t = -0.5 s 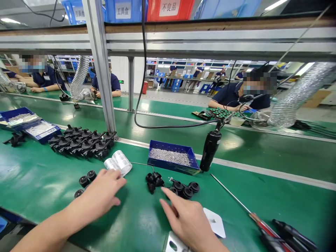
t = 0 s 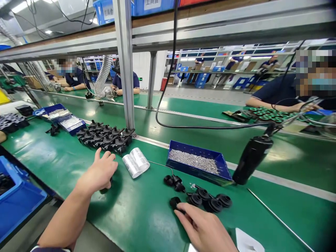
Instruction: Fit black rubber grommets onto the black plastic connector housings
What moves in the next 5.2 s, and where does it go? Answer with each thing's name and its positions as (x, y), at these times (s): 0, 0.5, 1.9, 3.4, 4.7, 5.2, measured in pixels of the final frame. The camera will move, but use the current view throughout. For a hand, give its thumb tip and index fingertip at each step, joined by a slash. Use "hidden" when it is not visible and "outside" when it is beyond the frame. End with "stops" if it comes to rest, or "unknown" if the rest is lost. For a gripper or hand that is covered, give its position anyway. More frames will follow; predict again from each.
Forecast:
black plastic connector housing: (175, 203) (182, 213) (186, 213) (180, 212) (183, 213) (185, 209)
left hand: (104, 184)/(112, 175) (113, 174)/(117, 169) (177, 218)/(181, 203) (179, 223)/(181, 205) unknown
right hand: (179, 212)/(176, 210) (178, 213)/(172, 199) (180, 219)/(182, 207) (194, 220)/(178, 208) (172, 214)/(171, 194) unknown

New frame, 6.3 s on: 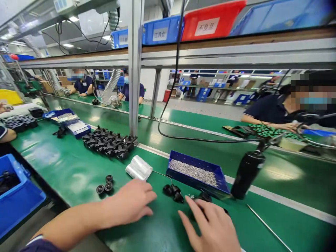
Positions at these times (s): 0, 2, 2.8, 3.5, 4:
round black grommet cap: (109, 188) (169, 207) (170, 209) (168, 215) (169, 217)
black plastic connector housing: (178, 198) (185, 212) (184, 217) (180, 221) (181, 224)
left hand: (152, 213)/(153, 201) (173, 215)/(173, 207) (174, 223)/(177, 207) (174, 230)/(179, 212) (175, 233)/(180, 215)
right hand: (183, 210)/(185, 197) (182, 217)/(184, 208) (188, 224)/(184, 211) (182, 227)/(177, 214) (180, 232)/(177, 217)

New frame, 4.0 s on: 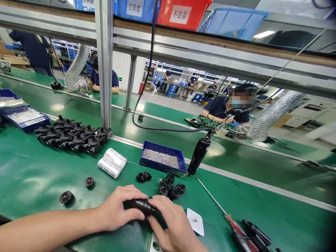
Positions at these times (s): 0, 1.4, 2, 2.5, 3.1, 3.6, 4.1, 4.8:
round black grommet cap: (90, 183) (90, 183) (90, 183) (90, 183) (90, 183) (106, 192) (135, 194) (144, 198)
black plastic connector housing: (151, 209) (152, 214) (158, 201) hidden hidden hidden hidden hidden
black plastic connector housing: (140, 178) (140, 178) (140, 178) (146, 196) (148, 201) (170, 188) (172, 186) (155, 200)
left hand: (146, 217)/(150, 200) (143, 215)/(150, 196) (143, 208)/(153, 178) (146, 203)/(154, 175) (127, 186)/(133, 176) (100, 198)/(105, 195) (140, 205)/(141, 195) (147, 207)/(154, 191)
right hand: (150, 216)/(148, 203) (152, 196)/(148, 200) (157, 200)/(155, 195) (157, 204)/(154, 198) (148, 206)/(143, 197) (176, 183)/(166, 182) (179, 187)/(172, 180) (158, 207)/(155, 197)

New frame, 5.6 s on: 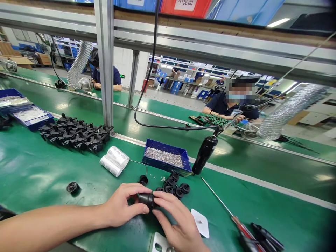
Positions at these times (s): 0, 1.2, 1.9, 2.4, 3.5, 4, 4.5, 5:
round black grommet cap: (144, 200) (145, 207) (148, 203) (150, 202) hidden hidden hidden hidden
round black grommet cap: (73, 188) (73, 188) (73, 188) (73, 188) hidden hidden hidden (142, 191)
black plastic connector housing: (153, 202) (155, 212) (160, 207) (160, 207) hidden hidden hidden hidden
black plastic connector housing: (143, 180) (143, 180) (143, 180) (143, 180) hidden hidden (182, 195) (167, 194)
left hand: (149, 210)/(153, 195) (151, 220)/(154, 206) (148, 211)/(154, 195) (145, 208)/(154, 188) unknown
right hand: (158, 211)/(154, 203) (161, 217)/(151, 204) (155, 211)/(154, 207) (154, 207)/(161, 215) unknown

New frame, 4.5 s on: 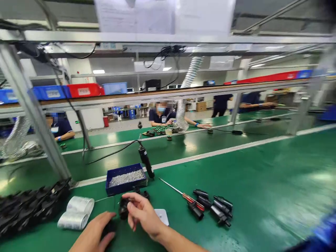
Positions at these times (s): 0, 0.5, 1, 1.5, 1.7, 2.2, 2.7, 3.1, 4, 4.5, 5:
round black grommet cap: hidden (109, 232) (108, 230) (107, 231) (107, 230) (108, 232) (107, 229) (111, 229) (136, 240) (138, 242) hidden
black plastic connector housing: (125, 208) (128, 218) (124, 227) (124, 230) (124, 229) (125, 231) (125, 227) (127, 228) (142, 236) (141, 240) (142, 242)
metal fixture block: outside outside outside outside outside outside outside outside (132, 247) (134, 240) (133, 239)
left hand: (112, 237)/(117, 218) (117, 242)/(118, 228) (119, 241)/(120, 224) (119, 241)/(121, 222) (117, 238)/(121, 222) (119, 241)/(120, 222) (119, 239)/(120, 222) (122, 251)/(115, 216) outside/(126, 232) outside/(125, 224) outside/(126, 222)
right hand: (127, 207)/(122, 200) (128, 222)/(126, 214) (127, 233)/(121, 222) (126, 235)/(118, 225) (127, 235)/(118, 225) (126, 236)/(120, 225) (130, 228)/(124, 222) (126, 218)/(129, 228) (136, 220)/(151, 226) (135, 224)/(150, 230) (140, 243)/(136, 236)

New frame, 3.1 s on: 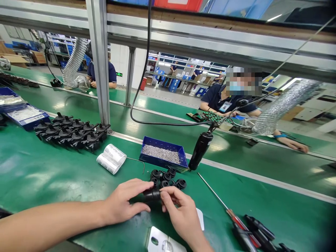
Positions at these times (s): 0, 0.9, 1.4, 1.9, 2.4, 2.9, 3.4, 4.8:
round black grommet cap: (149, 195) (172, 222) (170, 221) hidden hidden hidden hidden hidden
black plastic connector housing: (158, 196) (171, 211) (167, 213) (166, 212) (163, 231) (163, 231) (163, 231) hidden
metal fixture block: (164, 243) (179, 237) (183, 231) (183, 231) (174, 239) (162, 240) (161, 242) (155, 237)
white square plate with pin: (200, 219) hidden hidden hidden (197, 212) (196, 217) (195, 228) (173, 241)
left hand: (151, 213)/(154, 183) (151, 236)/(158, 201) (156, 228)/(157, 192) (158, 226)/(158, 191) (149, 238)/(157, 199) (145, 241)/(160, 201) (146, 243)/(162, 204) outside/(161, 209)
right hand: (162, 190)/(160, 197) (172, 198)/(189, 215) (168, 199)/(187, 218) (169, 217)/(167, 209) (188, 202)/(193, 200) (200, 232)/(196, 206) outside/(191, 213) (162, 245)/(175, 235)

